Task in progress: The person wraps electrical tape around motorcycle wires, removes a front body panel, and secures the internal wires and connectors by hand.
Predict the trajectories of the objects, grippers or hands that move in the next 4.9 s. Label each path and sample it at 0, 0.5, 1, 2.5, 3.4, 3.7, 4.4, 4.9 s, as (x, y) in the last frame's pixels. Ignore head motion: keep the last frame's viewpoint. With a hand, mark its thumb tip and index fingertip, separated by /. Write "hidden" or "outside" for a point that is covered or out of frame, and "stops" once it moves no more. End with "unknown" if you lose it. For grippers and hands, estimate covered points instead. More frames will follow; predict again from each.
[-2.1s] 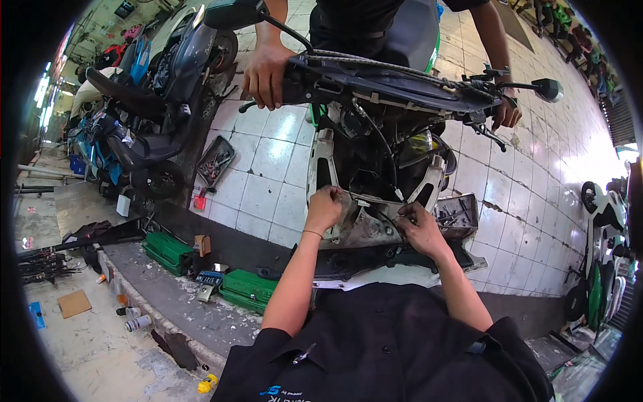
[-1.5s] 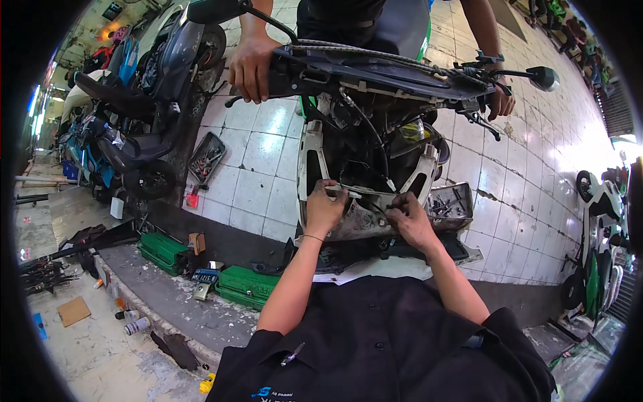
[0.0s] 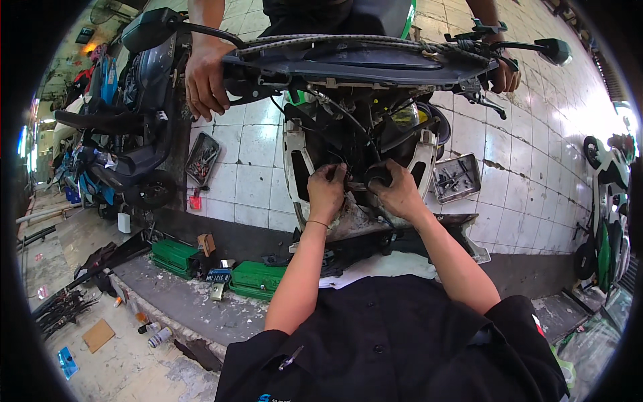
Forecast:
roll of black electrical tape: (379, 177) (378, 173) (379, 174) (373, 175) (347, 177) (351, 177) (362, 169) (363, 167)
left hand: (344, 163)/(342, 167) (350, 172)/(343, 170) (350, 173)/(342, 166) (362, 172)/(342, 161) (350, 175)/(342, 162) (350, 176)/(348, 170) (347, 165)/(347, 169) (346, 169)/(349, 165)
right hand: (373, 180)/(376, 167) (374, 178)/(376, 162) (374, 178)/(377, 163) (375, 164)/(376, 161) (353, 166)/(369, 164) (356, 164)/(370, 161) (359, 167)/(360, 160) (361, 169)/(362, 157)

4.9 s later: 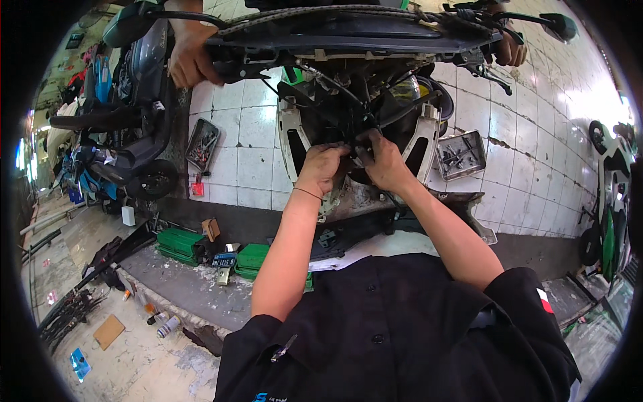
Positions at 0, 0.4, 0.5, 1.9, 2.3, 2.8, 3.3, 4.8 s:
roll of black electrical tape: (363, 144) (346, 154) (348, 154) (377, 143) (369, 154) (374, 161) (339, 159) (340, 157)
black wire harness with white connector: (354, 156) hidden hidden (367, 165) (357, 164) (357, 161) (352, 164) (358, 160)
left hand: (345, 146)/(349, 141) (363, 148)/(358, 143) (372, 153)/(359, 146) (351, 146)/(348, 144) (346, 145)/(343, 145) (346, 147)/(347, 146) (346, 159)/(338, 151) (351, 152)/(335, 139)
right hand: (361, 146)/(361, 133) (365, 158)/(360, 148) (335, 158)/(330, 152) (383, 148)/(390, 132) (375, 157)/(390, 143) (369, 163)/(376, 157) (352, 144)/(365, 137) (357, 139)/(365, 138)

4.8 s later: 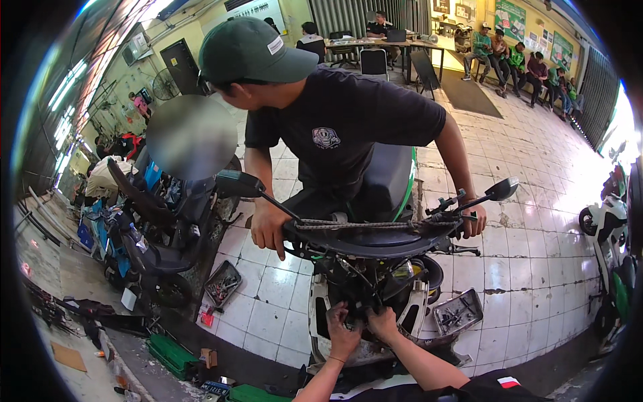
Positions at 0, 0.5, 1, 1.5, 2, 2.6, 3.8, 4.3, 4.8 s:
roll of black electrical tape: (352, 320) (358, 310) (381, 317) (379, 318) (354, 318) (369, 316) (369, 312) (375, 318) (375, 316)
left hand: (360, 316)/(349, 306) (358, 313)/(353, 304) (359, 315)/(359, 312) (358, 317)/(362, 311) (357, 322)/(360, 309) (354, 315)/(354, 305) (356, 307)/(360, 306) (358, 313)/(358, 303) (363, 318)/(360, 298)
right hand: (365, 307)/(371, 308) (371, 301)/(379, 307) (381, 316)/(388, 305) (378, 319)/(379, 315) (365, 315)/(367, 313) (368, 312)/(368, 309) (370, 309)/(374, 306) (379, 306)/(385, 315) (383, 308)/(383, 313)

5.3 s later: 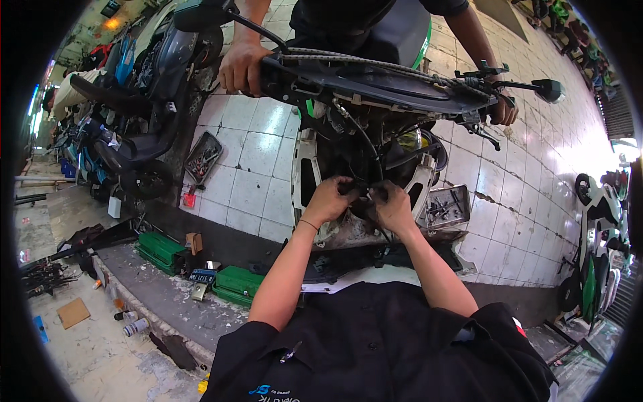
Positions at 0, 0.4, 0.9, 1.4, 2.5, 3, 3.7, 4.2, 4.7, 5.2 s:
roll of black electrical tape: (349, 188) (343, 184) (356, 179) (369, 172) (385, 174) (389, 177) (378, 181) (351, 184) (356, 180) (372, 184)
black wire harness with white connector: (367, 198) (355, 191) (362, 200) (374, 197) (381, 186) (382, 190) (366, 192) (369, 192) (370, 189) (365, 194)
left hand: (355, 190)/(350, 176) (348, 187)/(346, 179) (360, 182)/(358, 170) (372, 181)/(370, 160) (369, 173)/(366, 176) (366, 175)/(361, 183) (358, 176)/(354, 177) (358, 191)/(358, 177) (361, 186)/(361, 173) (359, 174)/(355, 175)
right hand: (373, 188)/(376, 184) (356, 178)/(359, 178) (368, 190)/(368, 186) (367, 184)/(371, 170) (381, 177)/(380, 170) (386, 183)/(389, 167) (377, 182)/(383, 168) (378, 187)/(383, 179) (370, 184)/(375, 174) (370, 178)/(374, 177)

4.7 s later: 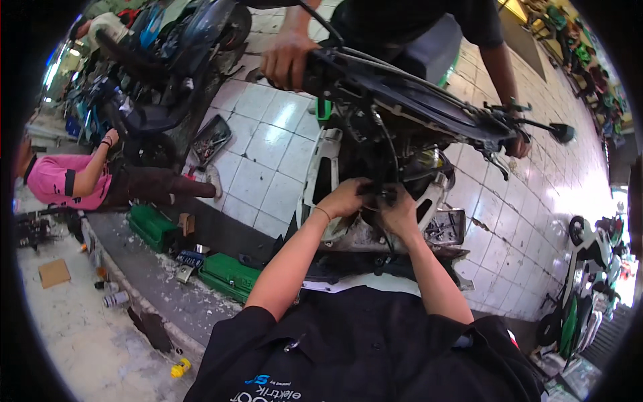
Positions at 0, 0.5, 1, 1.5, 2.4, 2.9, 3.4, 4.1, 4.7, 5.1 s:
roll of black electrical tape: (368, 190) (381, 196) (384, 187) (373, 187) (391, 187) (394, 191) (394, 192) (392, 196) (382, 198) (378, 189)
black wire harness with white connector: (380, 200) (374, 204) (383, 210) (378, 204) (386, 206) (387, 206) (387, 207) (380, 211) (369, 209) (383, 211)

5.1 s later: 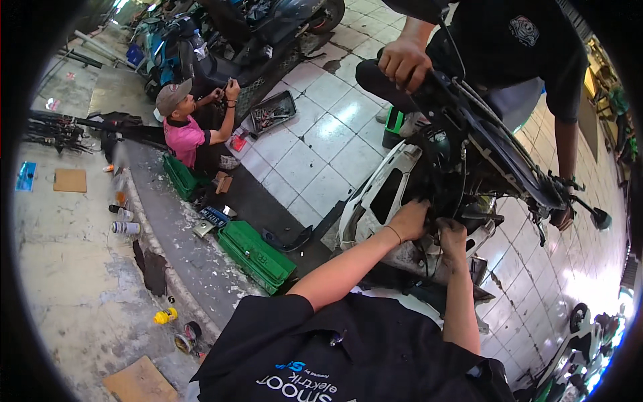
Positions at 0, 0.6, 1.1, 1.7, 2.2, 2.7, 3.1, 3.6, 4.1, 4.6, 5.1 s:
roll of black electrical tape: (430, 213) (420, 216) (437, 212) (434, 219) (437, 225) (441, 230) (436, 226) (427, 219) (429, 224) (429, 227) (435, 212)
black wire harness with white connector: (428, 235) (427, 234) (429, 232) (419, 231) (419, 233) (421, 231) (421, 229) (427, 237) (425, 239) (418, 229) (414, 228)
left hand: (425, 218)/(428, 205) (425, 225)/(427, 207) (429, 214)/(421, 195) (423, 224)/(419, 214) (421, 214)/(415, 220) (422, 209)/(421, 218) (426, 216)/(426, 215) (432, 225)/(428, 206) (429, 215)/(419, 200) (427, 198)/(423, 198) (420, 217)/(421, 206)
right hand: (438, 219)/(437, 218) (438, 220)/(439, 217) (435, 218)/(438, 215) (437, 224)/(444, 218) (436, 226)/(441, 220) (445, 232)/(462, 216) (433, 222)/(435, 220) (440, 219)/(442, 219) (442, 215)/(441, 217) (428, 224)/(427, 223) (425, 224)/(423, 225)

